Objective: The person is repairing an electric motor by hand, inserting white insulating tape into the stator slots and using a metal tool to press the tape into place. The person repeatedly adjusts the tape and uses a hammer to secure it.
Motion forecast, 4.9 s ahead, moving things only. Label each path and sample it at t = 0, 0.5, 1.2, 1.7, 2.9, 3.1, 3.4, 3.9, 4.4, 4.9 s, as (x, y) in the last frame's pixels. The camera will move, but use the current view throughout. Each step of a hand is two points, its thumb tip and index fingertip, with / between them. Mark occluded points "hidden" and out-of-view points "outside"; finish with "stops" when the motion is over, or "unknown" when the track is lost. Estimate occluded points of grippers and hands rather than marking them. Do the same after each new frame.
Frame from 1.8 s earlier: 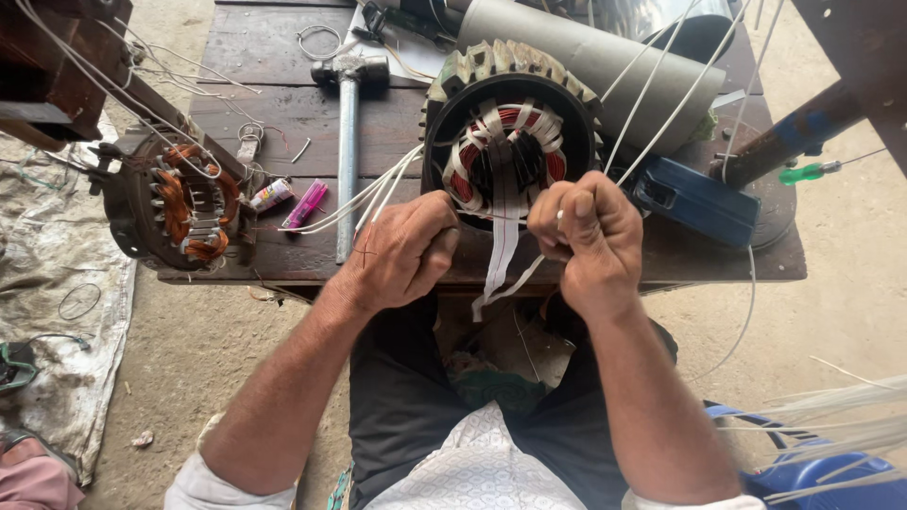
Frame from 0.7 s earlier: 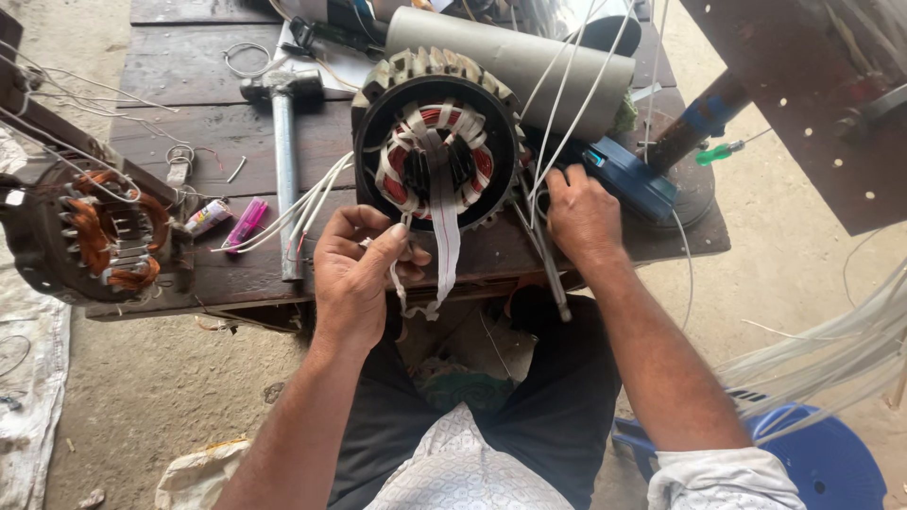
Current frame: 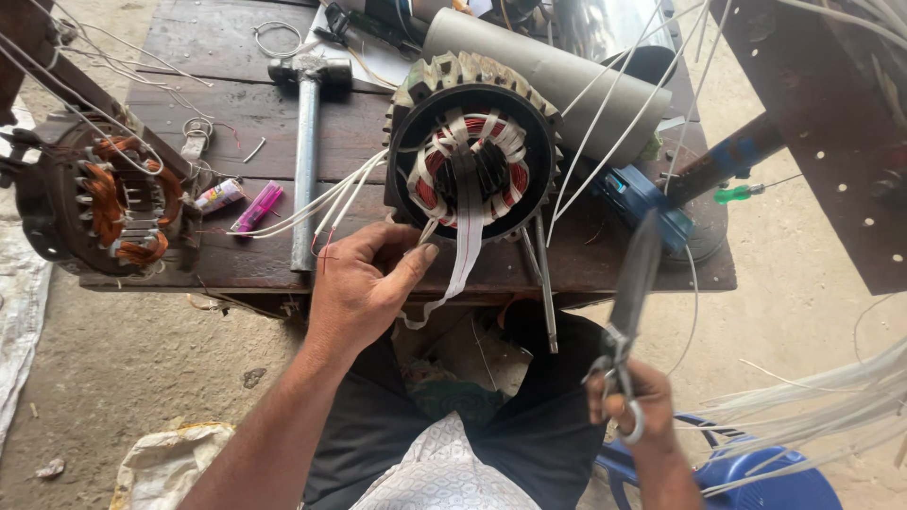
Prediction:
large metal scissors: (619, 333) (532, 324) (524, 276) (510, 318) (619, 262) stops
white insulating tape strip: (439, 300) (436, 296) (438, 289) (427, 305) (432, 377) (450, 336) (463, 320) (436, 297) (458, 254) (465, 204)
green finned motor stator: (473, 152) (473, 152) (473, 152) (473, 152) (473, 152) (473, 152) (473, 152) (472, 131) stops
left hand: (426, 253)/(421, 243) (426, 242)/(418, 239) (415, 244)/(430, 226) (360, 236)/(367, 229) (437, 314)/(430, 304) (400, 276)/(400, 270) (384, 266)/(374, 238) (417, 233)/(404, 158) (439, 257)/(415, 162) (443, 248)/(410, 161)
right hand: (613, 402)/(596, 373) (575, 384)/(553, 363) (550, 343)/(581, 308) (542, 377)/(559, 355) (429, 356)/(415, 329) (481, 278)/(474, 274) (486, 195)/(485, 192) (455, 160)/(460, 170) (468, 163)/(466, 186) (473, 128)/(459, 180)

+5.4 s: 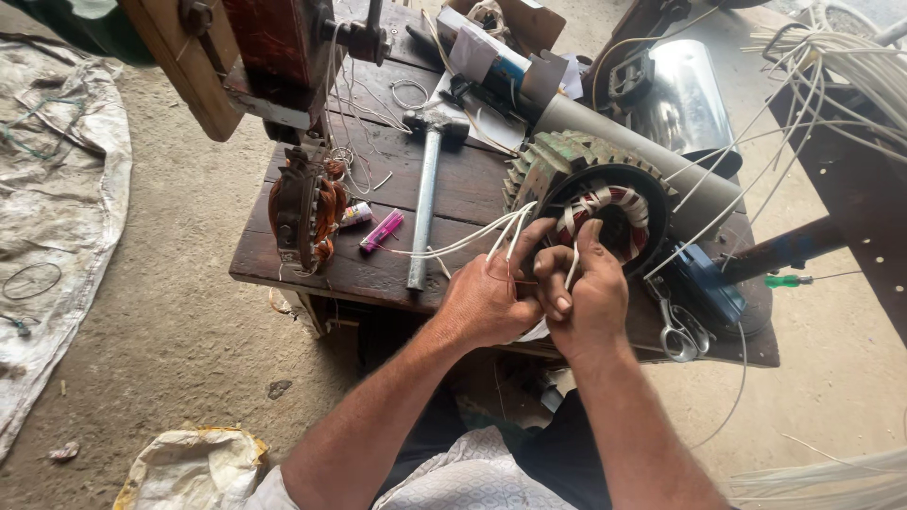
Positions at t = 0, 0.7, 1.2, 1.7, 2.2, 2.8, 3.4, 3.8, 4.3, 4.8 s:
white insulating tape strip: (570, 276) (520, 336) (530, 331) (558, 325) (547, 335) (546, 328) (541, 327) (550, 323) (547, 322) (541, 323)
left hand: (547, 302)/(550, 214) (540, 315)/(548, 220) (534, 277)/(534, 222) (556, 261)/(542, 237) stops
right hand: (595, 224)/(561, 239) (584, 240)/(566, 242) (570, 246)/(553, 247) (602, 261)/(588, 260) (561, 252)/(559, 257) (576, 245)/(561, 234) (581, 275)/(579, 251) (598, 252)/(596, 235) (600, 239)/(605, 230) (574, 241)/(570, 234)

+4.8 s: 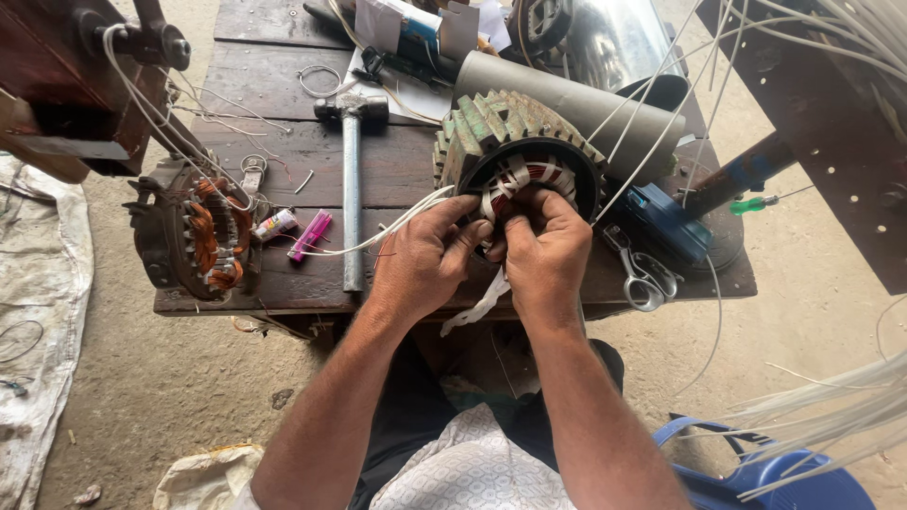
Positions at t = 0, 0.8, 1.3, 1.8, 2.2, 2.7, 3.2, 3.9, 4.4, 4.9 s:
white insulating tape strip: (486, 300) (476, 305) (469, 297) (475, 299) (474, 299) (479, 310) (501, 296) (511, 275) (515, 292) (518, 258)
left hand: (486, 227)/(476, 207) (493, 230)/(474, 206) (476, 223)/(465, 203) (462, 214)/(474, 187) (466, 213)/(474, 186) (436, 213)/(447, 207) (427, 263)/(434, 258) (497, 336)/(512, 330) (487, 244)/(502, 195) (457, 224)/(456, 218)
right hand: (507, 207)/(501, 201) (504, 223)/(506, 194) (487, 233)/(489, 202) (486, 237)/(494, 200) (484, 238)/(495, 198) (467, 228)/(510, 194) (507, 243)/(522, 198) (492, 264)/(471, 240) (488, 256)/(484, 235) (561, 258)/(546, 244)

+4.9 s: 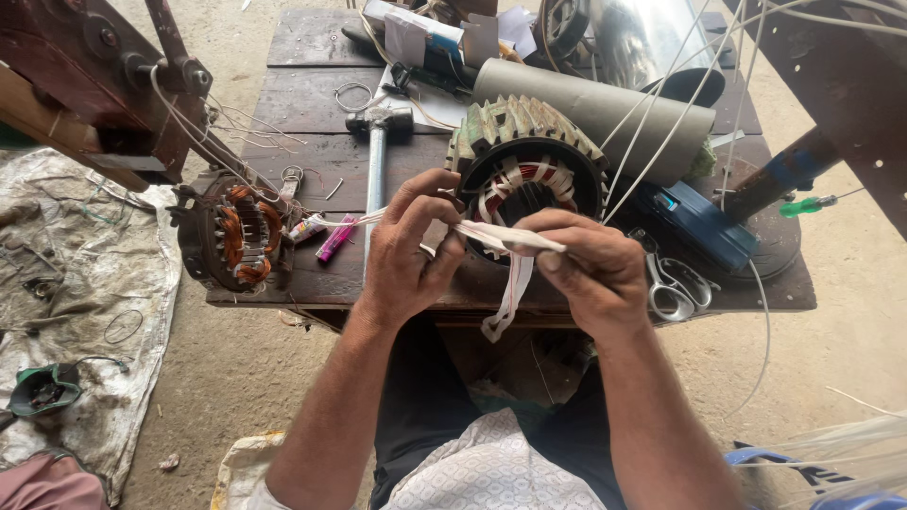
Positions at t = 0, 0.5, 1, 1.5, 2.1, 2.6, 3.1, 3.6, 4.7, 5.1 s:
white insulating tape strip: (510, 262) (520, 279) (508, 272) (557, 230) (493, 286) (492, 289) (505, 293) (504, 290) (513, 286) (508, 279)
left hand: (457, 230)/(455, 224) (470, 246)/(470, 237) (474, 239)/(467, 231) (469, 246)/(461, 235) (459, 253)/(456, 245) (462, 264)/(458, 253) (504, 298)/(500, 291) (487, 293)/(487, 281) (489, 329)/(493, 317) (482, 297)/(487, 272)
right hand: (546, 261)/(530, 247) (561, 229)/(564, 219) (522, 235)/(532, 239) (670, 222)/(656, 210) (531, 232)/(533, 226) (520, 223)/(514, 219) (521, 223)/(506, 227) (543, 221)/(542, 218) (516, 228)/(520, 228) (516, 205)/(523, 223)

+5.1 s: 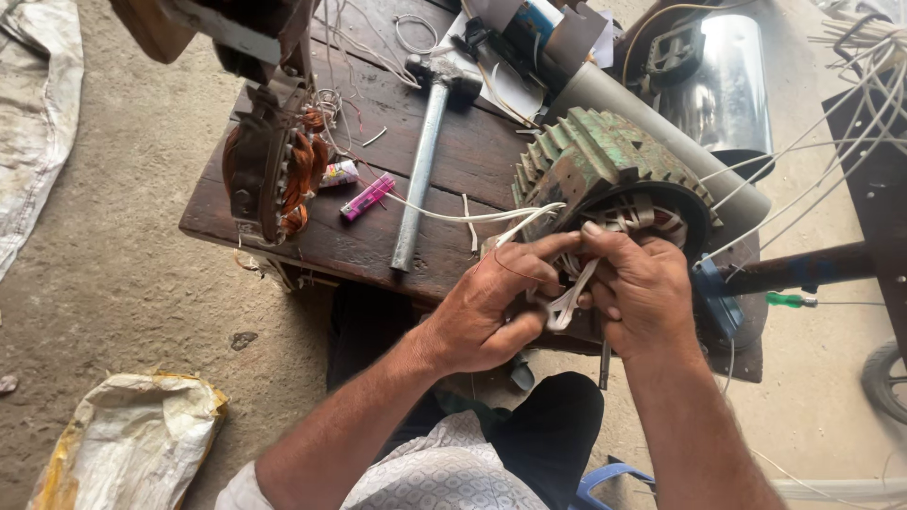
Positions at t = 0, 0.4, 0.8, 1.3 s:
left hand: (532, 312)/(552, 291) (546, 294)/(567, 239) (557, 311)/(565, 270) (569, 243)/(582, 211)
right hand: (594, 228)/(592, 248) (615, 214)/(606, 242) (619, 216)/(603, 254) (629, 215)/(610, 244)

